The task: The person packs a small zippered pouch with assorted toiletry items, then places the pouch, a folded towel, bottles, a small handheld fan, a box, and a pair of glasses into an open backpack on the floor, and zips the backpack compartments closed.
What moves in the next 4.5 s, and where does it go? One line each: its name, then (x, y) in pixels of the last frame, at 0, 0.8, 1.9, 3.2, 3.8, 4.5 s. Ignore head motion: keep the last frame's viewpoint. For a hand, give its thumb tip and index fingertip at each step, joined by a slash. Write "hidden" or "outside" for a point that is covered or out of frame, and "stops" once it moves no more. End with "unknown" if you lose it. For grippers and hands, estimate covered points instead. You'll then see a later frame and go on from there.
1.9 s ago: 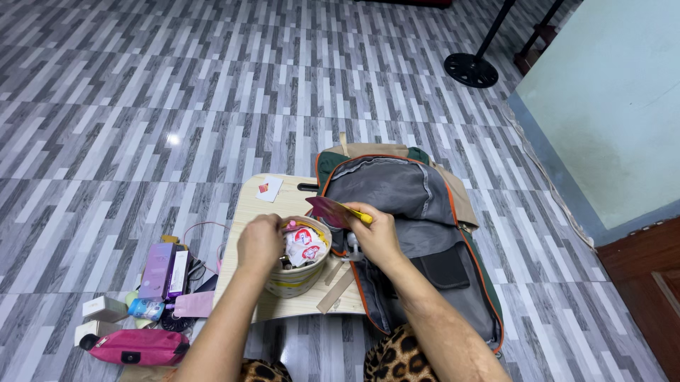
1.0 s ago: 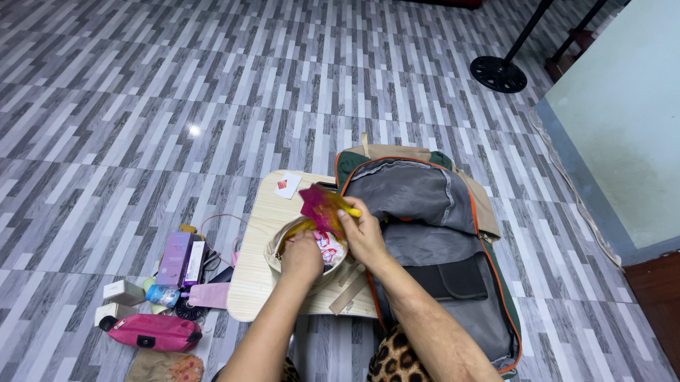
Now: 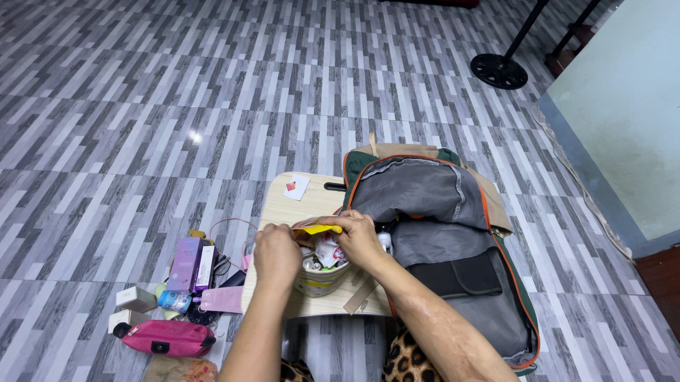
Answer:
magenta and yellow sachet: (317, 230) (309, 242) hidden hidden hidden hidden
left hand: (287, 241)/(288, 236) (286, 239)/(289, 234) (287, 241)/(289, 235) (293, 237)/(289, 234) (209, 273)/(212, 265) (227, 293)/(226, 280)
right hand: (339, 233)/(322, 222) (328, 238)/(316, 234) (325, 234)/(323, 227) (320, 232)/(316, 223) (340, 225)/(333, 215) (342, 234)/(334, 227)

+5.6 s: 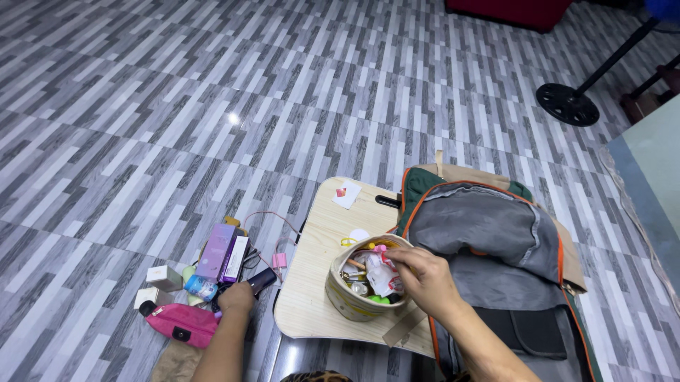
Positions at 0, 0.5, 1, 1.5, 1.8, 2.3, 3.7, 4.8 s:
cream pouch with yellow stripes: (367, 284) (367, 294) (375, 301) (362, 287) (363, 287) (365, 290) stops
pink sachet with purple cap: hidden (281, 233) (427, 269) (395, 270) (388, 271) (375, 271) (366, 266) (364, 264)
left hand: (245, 288)/(245, 290) (263, 240)/(256, 221) (381, 222)/(370, 206) (339, 256)/(334, 247) (340, 254)/(337, 248) (337, 252)/(339, 247) (348, 253)/(345, 248) (339, 238)/(333, 237)
right hand: (400, 263)/(389, 252) (399, 261)/(390, 247) (410, 252)/(407, 235) (399, 261)/(381, 249) (390, 258)/(380, 248) (379, 268)/(372, 249) (362, 267)/(360, 256) (381, 262)/(374, 250)

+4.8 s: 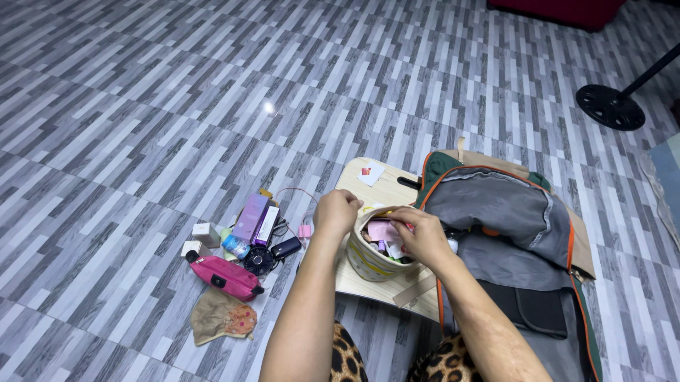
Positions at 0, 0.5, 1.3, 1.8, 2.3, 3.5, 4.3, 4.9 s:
small bottle with blue cap: (236, 246) (236, 246) hidden hidden hidden (286, 191) (452, 230) (449, 234)
left hand: (361, 203)/(355, 202) (313, 195)/(311, 191) (241, 242)/(227, 231) (237, 239)/(227, 232) (240, 240)/(227, 236) (295, 198)/(273, 181) (444, 246)/(443, 206) (438, 242)/(447, 216)
right hand: (396, 224)/(391, 214) (399, 225)/(392, 214) (396, 218)/(389, 209) (390, 215)/(381, 206) (390, 216)/(382, 207) (401, 218)/(392, 210) (455, 227)/(465, 213) (472, 216)/(457, 218)

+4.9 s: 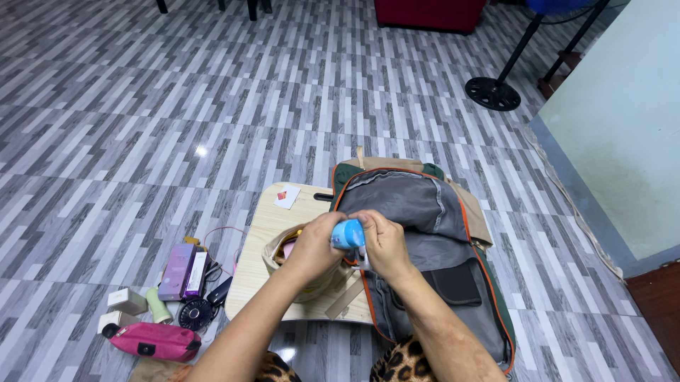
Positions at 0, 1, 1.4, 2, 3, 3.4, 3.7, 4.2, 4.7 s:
small bottle with blue cap: (346, 235) (297, 249) (283, 259) (281, 256) (285, 249) stops
left hand: (343, 244)/(344, 219) (272, 248)/(267, 244) (275, 246)/(270, 244) (272, 247)/(262, 247) (263, 256)/(267, 259) (267, 260)/(265, 266) (264, 260)/(265, 264) (271, 268)/(261, 250) (272, 261)/(274, 245)
right hand: (361, 213)/(352, 217) (311, 253)/(309, 231) (301, 265)/(294, 244) (296, 261)/(289, 237) (277, 265)/(276, 263) (276, 260)/(286, 259) (278, 258)/(292, 260) (276, 261)/(281, 267) (286, 248)/(286, 254)

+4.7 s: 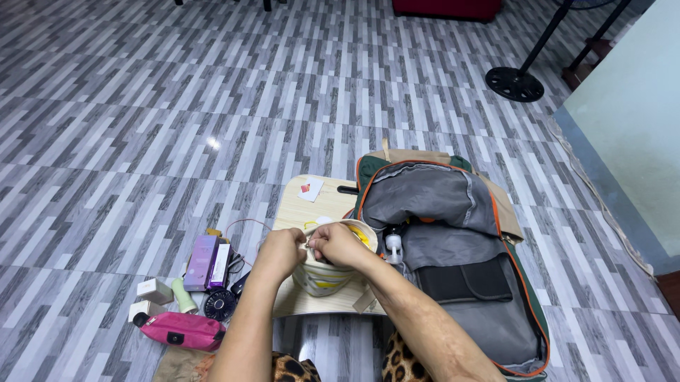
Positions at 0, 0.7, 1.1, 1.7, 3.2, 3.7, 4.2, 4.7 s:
cream pouch with yellow stripes: (327, 265) (320, 266) (316, 265) (313, 267) (316, 266) (318, 269) (321, 268) (325, 262)
left hand: (300, 254)/(302, 239) (302, 245)/(299, 240) (294, 241)/(294, 239) (289, 244)/(294, 238) (310, 250)/(299, 232) (309, 258)/(299, 244) (308, 240)/(302, 234) (323, 265)/(330, 263)
right hand: (313, 243)/(313, 248) (321, 242)/(333, 249) (321, 240)/(328, 239) (308, 250)/(313, 244) (333, 262)/(337, 258) (334, 275)/(327, 274) (345, 269)/(344, 270) (343, 279)/(339, 273)

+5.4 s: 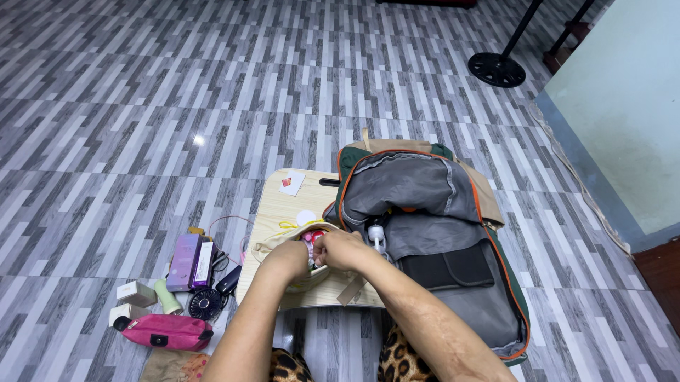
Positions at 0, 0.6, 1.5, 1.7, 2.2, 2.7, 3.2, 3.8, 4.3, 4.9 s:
left hand: (299, 270)/(301, 265) (301, 263)/(301, 265) (300, 234)/(298, 205) (293, 229)/(300, 224) (293, 237)/(301, 235) (276, 250)/(265, 240) (286, 261)/(274, 257) (274, 261)/(274, 255) (281, 252)/(274, 248) (275, 253)/(275, 245)
right hand: (318, 263)/(318, 260) (320, 265)/(322, 262) (314, 261)/(311, 256) (310, 253)/(307, 247) (318, 242)/(313, 237) (321, 248)/(317, 242) (293, 261)/(307, 256) (304, 250)/(315, 247) (309, 244)/(307, 236) (312, 256)/(310, 235)

